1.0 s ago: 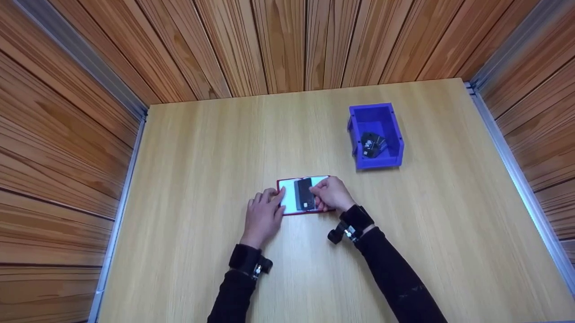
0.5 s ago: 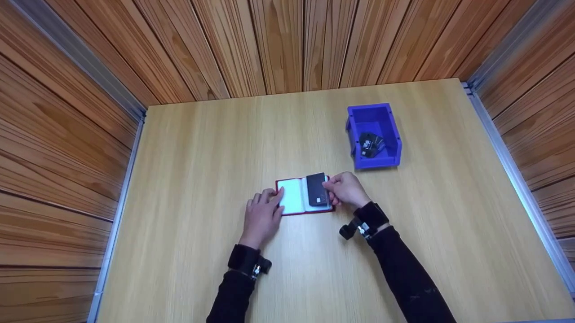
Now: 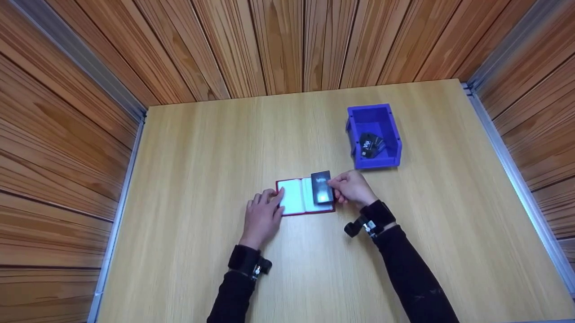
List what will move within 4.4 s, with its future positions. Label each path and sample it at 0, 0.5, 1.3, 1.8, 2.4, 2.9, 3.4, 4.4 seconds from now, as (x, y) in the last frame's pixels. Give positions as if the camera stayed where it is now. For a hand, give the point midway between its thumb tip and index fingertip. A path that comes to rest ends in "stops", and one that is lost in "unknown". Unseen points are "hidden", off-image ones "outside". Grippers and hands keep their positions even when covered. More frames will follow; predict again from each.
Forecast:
black credit card: (322, 188) (334, 165) (369, 126) (384, 127) (378, 136) (374, 144) (368, 140) (368, 140)
right hand: (332, 186) (345, 165) (381, 127) (393, 128) (386, 139) (383, 147) (381, 150) unknown

